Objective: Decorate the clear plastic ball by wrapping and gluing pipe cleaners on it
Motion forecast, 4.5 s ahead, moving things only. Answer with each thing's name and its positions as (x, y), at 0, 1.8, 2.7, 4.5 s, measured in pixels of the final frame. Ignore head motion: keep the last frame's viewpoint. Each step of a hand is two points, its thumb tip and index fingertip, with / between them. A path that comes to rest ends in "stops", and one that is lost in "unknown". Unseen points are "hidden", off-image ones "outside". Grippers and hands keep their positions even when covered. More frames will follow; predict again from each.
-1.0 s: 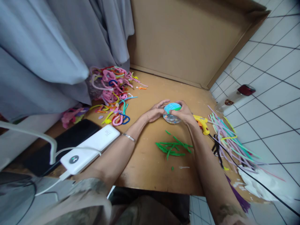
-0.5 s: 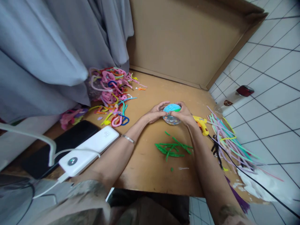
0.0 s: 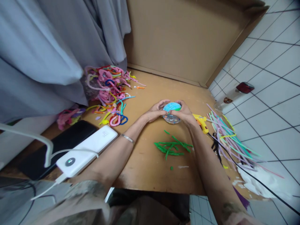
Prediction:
left hand: (167, 114)/(171, 102) (168, 112)/(170, 103) (163, 110)/(164, 101) (164, 109)/(163, 105)
right hand: (169, 112)/(173, 102) (173, 102)/(174, 102) (174, 111)/(176, 103) unknown

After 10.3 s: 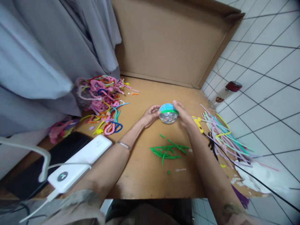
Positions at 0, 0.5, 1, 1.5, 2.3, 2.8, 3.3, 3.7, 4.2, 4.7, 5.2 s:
left hand: (161, 112)/(160, 108) (159, 112)/(155, 108) (155, 111)/(157, 110) (163, 111)/(160, 110) (169, 116)/(159, 110) (168, 115)/(157, 109) (168, 114)/(159, 110) (164, 111)/(159, 111) (159, 108)/(158, 111) (156, 110)/(153, 108) (156, 110)/(154, 108)
right hand: (174, 100)/(172, 106) (173, 108)/(172, 105) (170, 110)/(172, 105) (169, 110)/(172, 105) (174, 109)/(173, 106) (171, 116)/(171, 106) (170, 117)/(169, 107) (172, 117)/(170, 107) stops

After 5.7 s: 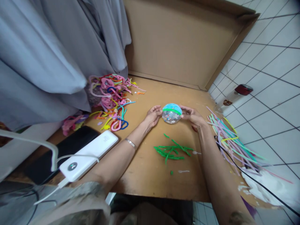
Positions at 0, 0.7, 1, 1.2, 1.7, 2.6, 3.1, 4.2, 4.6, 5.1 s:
clear plastic ball wrapped with blue and green pipe cleaners: (172, 114) (172, 113) (171, 113) (168, 109) (162, 105) (164, 106) (164, 106) (164, 105) (163, 105) (159, 102)
yellow hot glue gun: (207, 122) (207, 122) (207, 122) (207, 122) (207, 122) (201, 120) (205, 116) (206, 118) (201, 120) (203, 123)
left hand: (163, 112)/(159, 107) (170, 112)/(165, 106) (175, 121)/(167, 107) (171, 114)/(161, 102) (166, 108)/(154, 99) (167, 110)/(156, 100) (168, 111)/(156, 100) (167, 110)/(156, 100) (167, 110)/(155, 99) (164, 106)/(152, 96)
right hand: (179, 118)/(177, 107) (180, 117)/(177, 108) (180, 114)/(179, 107) (188, 105)/(188, 103) (199, 110)/(197, 106) (200, 123)/(203, 122) (207, 123)/(208, 116) (207, 123)/(209, 118) (202, 125)/(206, 121) (177, 118)/(173, 117)

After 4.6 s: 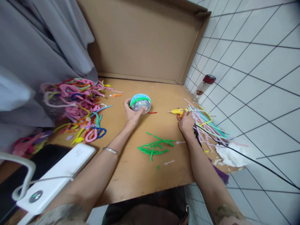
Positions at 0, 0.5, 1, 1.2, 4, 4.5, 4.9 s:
clear plastic ball wrapped with blue and green pipe cleaners: (141, 104) (136, 101) (143, 103) (148, 105) (153, 108) stops
short red pipe cleaner: (152, 113) (149, 112) (152, 111) (161, 111) stops
left hand: (145, 108)/(132, 99) (142, 104)/(127, 96) (148, 107)/(134, 98) (152, 110)/(140, 100) (154, 109)/(147, 99) (157, 113)/(148, 100) (156, 112)/(148, 99)
right hand: (182, 116)/(184, 112) (157, 114)/(154, 114) (158, 110)/(153, 110) (162, 106)/(157, 105) (164, 103)/(160, 107) unknown

